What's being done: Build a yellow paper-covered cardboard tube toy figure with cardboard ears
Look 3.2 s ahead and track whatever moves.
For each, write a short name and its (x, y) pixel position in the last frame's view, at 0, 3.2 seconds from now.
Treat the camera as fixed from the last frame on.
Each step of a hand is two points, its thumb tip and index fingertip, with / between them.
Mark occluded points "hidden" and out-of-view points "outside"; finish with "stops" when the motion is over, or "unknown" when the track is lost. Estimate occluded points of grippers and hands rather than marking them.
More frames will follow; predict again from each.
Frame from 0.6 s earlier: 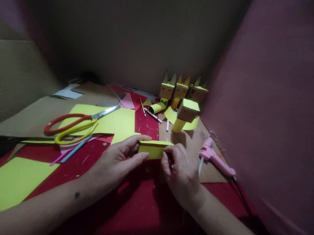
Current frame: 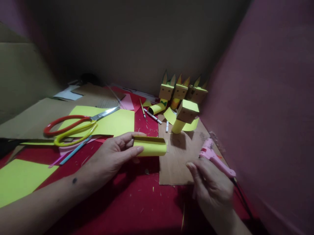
left hand: (149, 147)/(149, 137) (147, 149)/(150, 144)

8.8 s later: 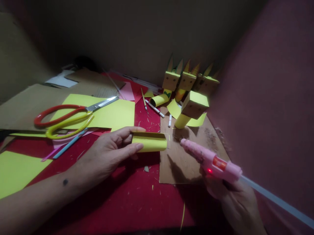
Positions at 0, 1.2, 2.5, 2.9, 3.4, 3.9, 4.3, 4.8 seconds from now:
pink hot glue gun: (214, 164) (216, 156) stops
left hand: (148, 143)/(149, 132) (147, 146)/(148, 132) (142, 155)/(150, 145) (139, 158)/(154, 146) (138, 135)/(142, 130) (143, 142)/(140, 137) (147, 147)/(142, 137) (150, 146)/(145, 136)
right hand: (207, 172)/(199, 154) (166, 149)/(169, 127) (167, 153)/(167, 140) (164, 143)/(170, 138) (165, 144)/(170, 138) (163, 156)/(165, 140) (157, 151)/(164, 141) (157, 153)/(158, 143)

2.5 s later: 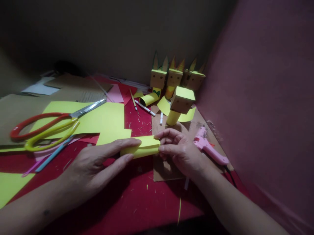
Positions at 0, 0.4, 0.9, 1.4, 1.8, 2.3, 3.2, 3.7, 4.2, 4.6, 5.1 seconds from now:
yellow paper-covered cardboard tube: (141, 147) (140, 147) (141, 146) (137, 146) (138, 145) (134, 146) (137, 147) (141, 146) (145, 144) (135, 144) (127, 139)
left hand: (131, 156)/(140, 145) (129, 160)/(143, 146) (125, 136)/(131, 131) (131, 143)/(129, 139) (135, 147)/(131, 138) (140, 146)/(134, 136) (138, 146)/(137, 138) (133, 148)/(139, 136) (135, 155)/(141, 135) (142, 148)/(135, 128) (132, 140)/(126, 120)
right hand: (157, 151)/(157, 138) (153, 142)/(160, 135) (155, 142)/(161, 135) (153, 155)/(155, 139) (147, 150)/(154, 140) (147, 152)/(148, 142) (141, 154)/(149, 140) (147, 155)/(153, 136) (149, 151)/(154, 136) (146, 158)/(146, 140) (162, 135)/(162, 137)

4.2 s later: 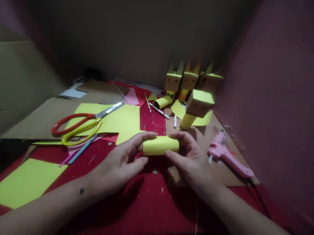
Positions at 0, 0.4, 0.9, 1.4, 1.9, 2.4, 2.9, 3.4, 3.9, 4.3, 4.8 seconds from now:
yellow paper-covered cardboard tube: (161, 146) (152, 145) (144, 139) (145, 140) (152, 149) (164, 142) (161, 147) (164, 156) (175, 138) (176, 142) (172, 147)
small yellow paper piece: (128, 137) (128, 137) (128, 137) (128, 137) (128, 137) (128, 137) (128, 137) (128, 137) (128, 137) (128, 137) (114, 117)
left hand: (152, 156)/(157, 136) (159, 149)/(151, 129) (149, 141)/(143, 121) (146, 146)/(143, 122) (148, 158)/(154, 126) (154, 149)/(160, 140) (151, 156)/(161, 161) (157, 170)/(165, 165) (126, 131)/(131, 114) (127, 144)/(131, 127) (117, 114)/(114, 117)
right hand: (165, 153)/(170, 138) (163, 159)/(163, 141) (179, 138)/(179, 140) (174, 148)/(186, 155) (143, 172)/(140, 137) (150, 159)/(156, 128) (147, 165)/(153, 131) (153, 163)/(157, 135) (158, 149)/(166, 134) (156, 147)/(166, 129) (168, 138)/(163, 134)

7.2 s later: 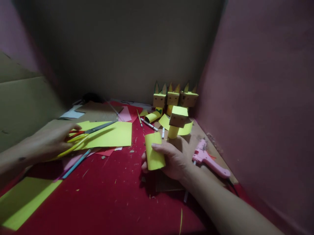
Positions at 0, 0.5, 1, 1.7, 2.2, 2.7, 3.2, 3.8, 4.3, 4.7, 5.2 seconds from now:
yellow paper-covered cardboard tube: (155, 151) (154, 155) (154, 154) (154, 149) (148, 151) (149, 140) (151, 137) (150, 143) (152, 152) (150, 156) (150, 155)
scissors with red and yellow handles: hidden (106, 162) (101, 151) (89, 137) stops
right hand: (151, 147)/(148, 147) (147, 167)/(146, 149) (145, 171)/(146, 150) (143, 162)/(145, 150) (143, 165)/(143, 149) (145, 152)/(152, 133) (150, 146)/(156, 129) (154, 151)/(153, 136) (142, 169)/(146, 156) (139, 175)/(138, 163) (142, 174)/(140, 154)

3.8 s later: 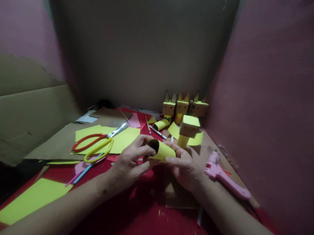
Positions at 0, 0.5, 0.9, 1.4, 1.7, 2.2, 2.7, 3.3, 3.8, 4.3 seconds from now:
yellow paper-covered cardboard tube: (161, 151) (162, 162) (161, 165) (161, 164) (162, 169) (162, 166) (161, 146) (162, 146) stops
left hand: (156, 158)/(157, 161) (166, 182)/(163, 141) (168, 186)/(170, 161) (163, 162)/(161, 138) (162, 162)/(166, 147) (162, 163)/(166, 167) (154, 145)/(154, 145) (155, 147)/(156, 147) (155, 148)/(156, 153) (153, 149)/(155, 149)
right hand: (166, 161)/(164, 145) (152, 180)/(156, 165) (149, 186)/(148, 172) (152, 185)/(150, 163) (154, 176)/(150, 162) (153, 180)/(152, 159) (162, 156)/(166, 140) (166, 151)/(167, 138) (165, 154)/(169, 137) (162, 157)/(167, 138)

